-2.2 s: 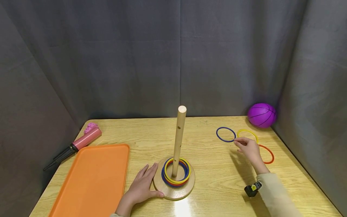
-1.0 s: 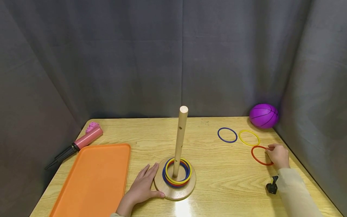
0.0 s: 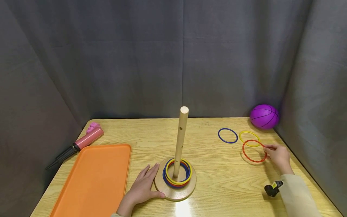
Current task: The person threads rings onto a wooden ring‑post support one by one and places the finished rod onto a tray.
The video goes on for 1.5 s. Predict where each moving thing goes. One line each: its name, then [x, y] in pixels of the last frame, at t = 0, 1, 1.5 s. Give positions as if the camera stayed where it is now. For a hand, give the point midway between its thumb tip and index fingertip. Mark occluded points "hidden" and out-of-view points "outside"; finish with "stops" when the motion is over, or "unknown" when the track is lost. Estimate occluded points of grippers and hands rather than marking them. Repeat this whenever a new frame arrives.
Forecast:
red plastic ring: [254, 151] [219, 127] hidden
right hand: [259, 145] [227, 121] unknown

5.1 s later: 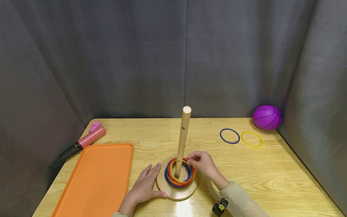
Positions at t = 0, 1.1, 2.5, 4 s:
blue plastic ring: [230, 136] [230, 136] [227, 138] [223, 146]
right hand: [188, 158] [222, 130] [228, 137] [227, 140]

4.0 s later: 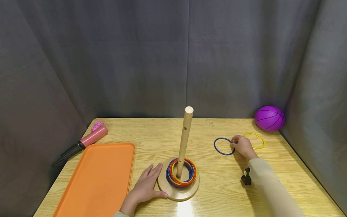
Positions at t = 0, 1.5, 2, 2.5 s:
blue plastic ring: [224, 146] [215, 130] [210, 118] hidden
right hand: [229, 140] [221, 125] [219, 113] unknown

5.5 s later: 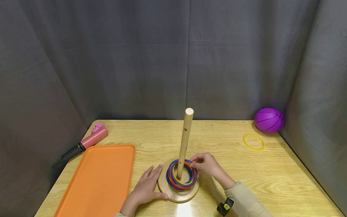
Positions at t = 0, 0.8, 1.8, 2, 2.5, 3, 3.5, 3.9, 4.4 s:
right hand: [190, 160] [190, 160] [201, 149] [209, 145] [227, 138] [243, 138] [252, 139] stops

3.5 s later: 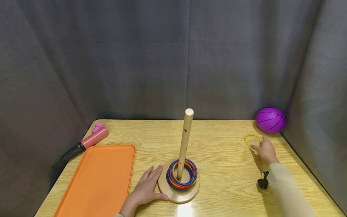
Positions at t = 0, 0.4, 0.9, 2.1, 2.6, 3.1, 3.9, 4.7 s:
yellow plastic ring: [255, 142] [254, 142] [254, 142] [234, 150] [228, 156] [223, 162] stops
right hand: [253, 139] [253, 141] [254, 142] [234, 148] [229, 153] [224, 158] [225, 152] [227, 150]

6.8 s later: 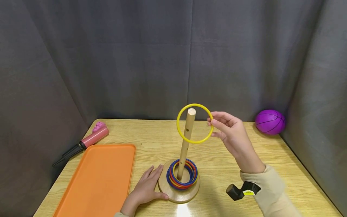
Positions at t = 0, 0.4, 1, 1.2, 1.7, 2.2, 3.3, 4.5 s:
yellow plastic ring: [195, 124] [192, 134] [188, 151] [187, 157] [186, 167] [186, 172] stops
right hand: [209, 118] [205, 127] [199, 142] [197, 147] [195, 157] [195, 160] [194, 160] [184, 153]

